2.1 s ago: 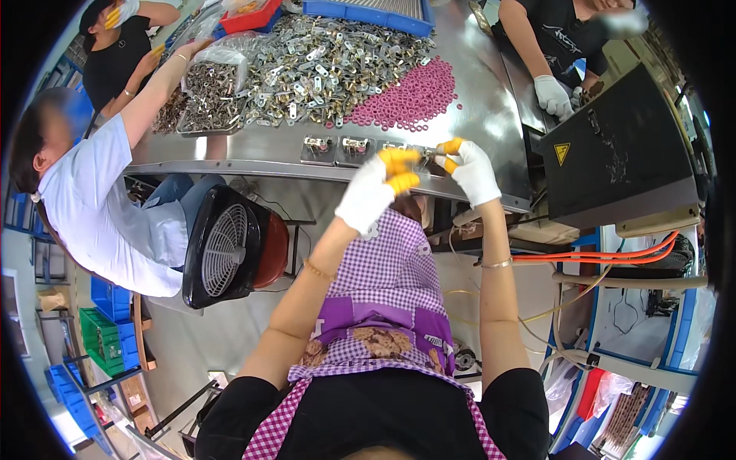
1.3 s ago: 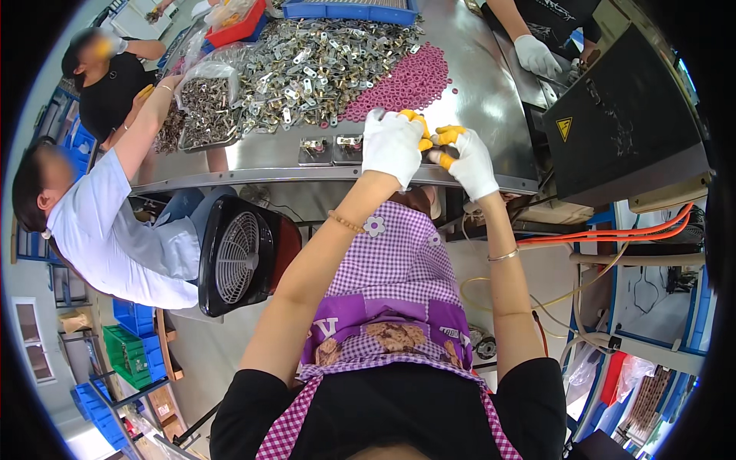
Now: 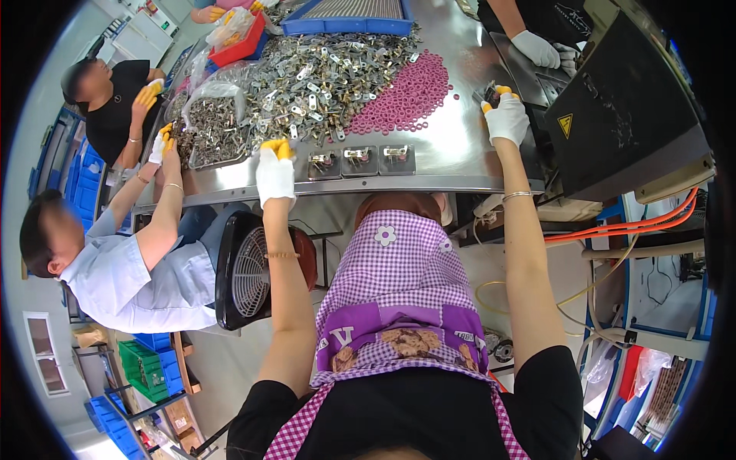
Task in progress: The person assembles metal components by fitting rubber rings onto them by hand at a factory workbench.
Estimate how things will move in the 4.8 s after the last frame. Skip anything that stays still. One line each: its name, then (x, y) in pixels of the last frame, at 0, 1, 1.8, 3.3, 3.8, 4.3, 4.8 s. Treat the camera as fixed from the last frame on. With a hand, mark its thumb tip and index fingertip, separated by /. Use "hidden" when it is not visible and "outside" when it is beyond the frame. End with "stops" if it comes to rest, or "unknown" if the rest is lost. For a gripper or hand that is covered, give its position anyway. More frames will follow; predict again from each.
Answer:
square metal fixture with latch parts: (397, 159) (397, 159) (397, 159) (397, 159) (418, 156) (433, 157) (445, 156)
small flat metal bracket: hidden hidden hidden (427, 227) (432, 209) hidden hidden
left hand: (285, 145)/(283, 140) (322, 138)/(321, 135) (341, 124)/(344, 123) (419, 223)/(432, 214) (423, 210)/(428, 187) (423, 177)/(416, 154) (418, 144)/(412, 141)
right hand: (489, 105)/(500, 96) (490, 104)/(500, 92) (490, 104)/(502, 97) (466, 108)/(466, 103) (445, 157)/(444, 148) (442, 160)/(437, 148) (440, 164)/(437, 145)

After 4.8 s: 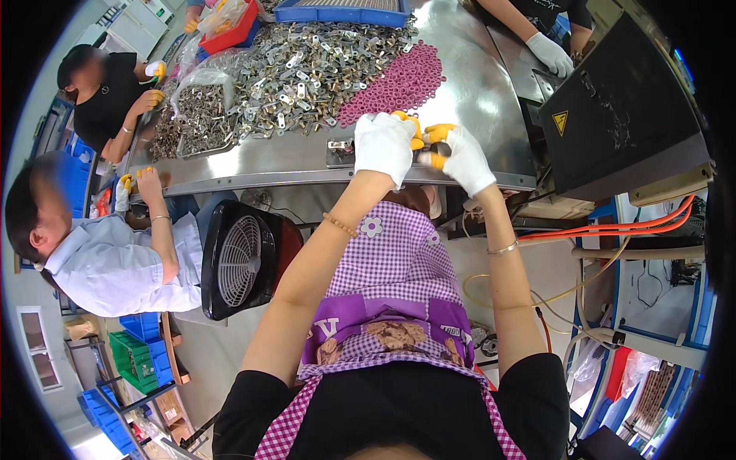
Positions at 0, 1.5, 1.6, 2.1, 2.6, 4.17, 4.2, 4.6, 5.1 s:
square metal fixture with latch parts: (384, 149) (384, 149) (384, 149) (387, 149) (391, 148) (498, 99) (494, 98) hidden hidden
left hand: (406, 135)/(400, 132) (315, 138)/(315, 133) (309, 135)/(310, 129) (335, 131)/(336, 120) (378, 141)/(372, 132) (359, 142)/(351, 137) (360, 141)/(354, 136) (351, 142)/(346, 133) (353, 148)/(347, 137)
right hand: (429, 156)/(426, 137) (430, 115)/(433, 106) (424, 121)/(427, 114) (399, 148)/(397, 138) (399, 154)/(394, 136) (487, 104)/(499, 94) (488, 103)/(499, 93) (475, 89)/(485, 79) (443, 109)/(444, 103)

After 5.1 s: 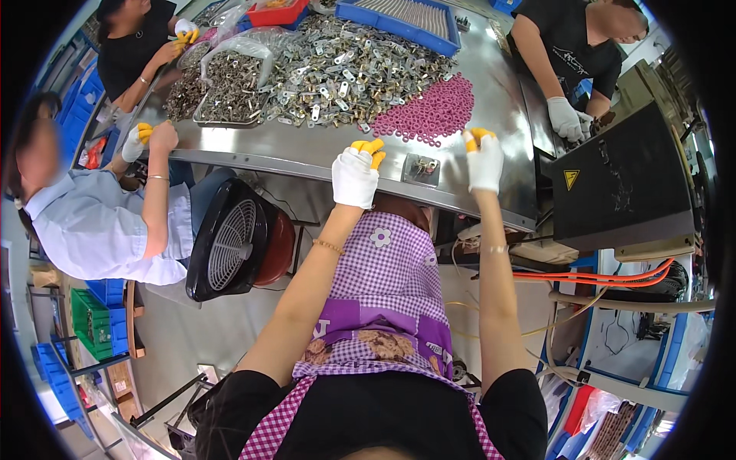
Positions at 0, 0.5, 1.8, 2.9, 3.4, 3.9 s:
square metal fixture with latch parts: (421, 169) (419, 168) (502, 134) hidden hidden hidden
square metal fixture with latch parts: hidden hidden (289, 146) (289, 146) (411, 168) (415, 167)
left hand: (376, 157)/(372, 144) (405, 153)/(402, 147) (260, 130)/(249, 134) (355, 123)/(351, 121) (388, 146)/(384, 139) (404, 160)/(401, 152)
right hand: (467, 142)/(469, 137) (429, 175)/(428, 164) (500, 143)/(512, 137) (440, 148)/(443, 141) (423, 169)/(420, 160) (420, 170)/(419, 158)

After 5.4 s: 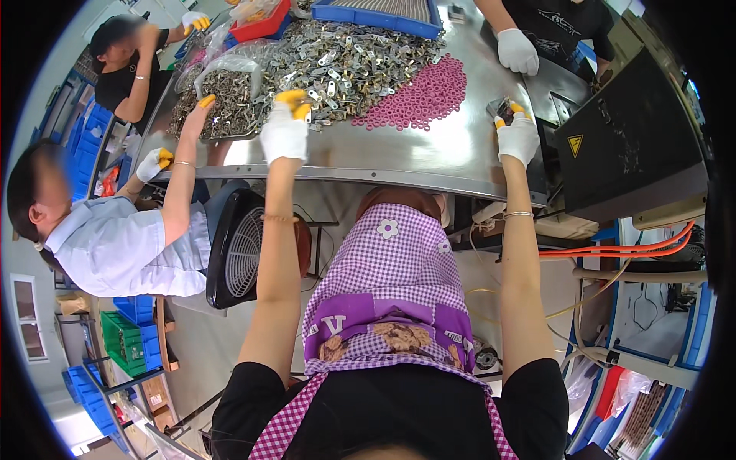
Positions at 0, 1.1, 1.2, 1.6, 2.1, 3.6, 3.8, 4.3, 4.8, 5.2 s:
square metal fixture with latch parts: hidden (414, 154) (414, 154) (414, 154) (421, 154) (502, 108) (509, 109) (517, 107) hidden hidden
square metal fixture with latch parts: hidden hidden hidden hidden hidden hidden (249, 151) (303, 153) (351, 151) (418, 154)
left hand: (297, 113)/(299, 106) (369, 145)/(365, 137) (368, 148)/(363, 140) (371, 153)/(365, 144) (406, 144)/(404, 144) (317, 120)/(315, 117) (368, 136)/(363, 132) (294, 126)/(287, 118) (324, 138)/(322, 135) (372, 153)/(368, 143)
right hand: (503, 119)/(513, 110) (461, 119)/(465, 113) (440, 125)/(444, 122) (430, 139)/(433, 128) (421, 155)/(421, 142) (502, 115)/(513, 109) (503, 115)/(515, 110) (509, 112)/(522, 105) (437, 143)/(441, 133) (445, 138)/(448, 129)

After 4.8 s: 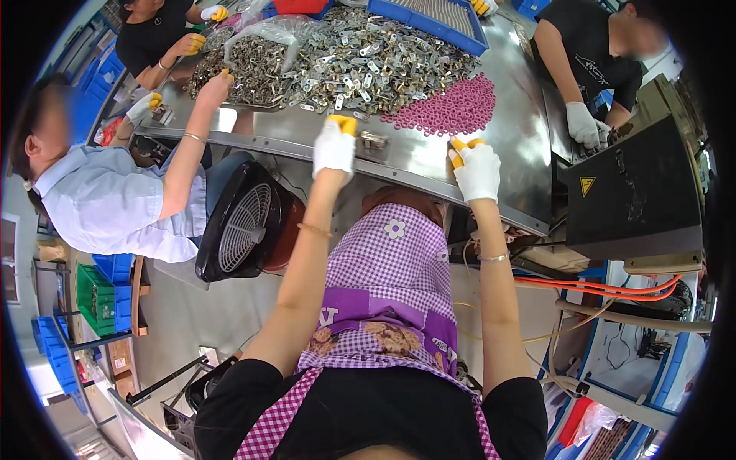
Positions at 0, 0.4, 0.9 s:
square metal fixture with latch parts: (371, 145) (437, 162) (434, 164)
left hand: (348, 127)/(346, 124) (394, 152)/(390, 141) (423, 164)/(421, 151)
right hand: (457, 156)/(462, 147) (466, 153)/(470, 145) (444, 166)/(444, 152)

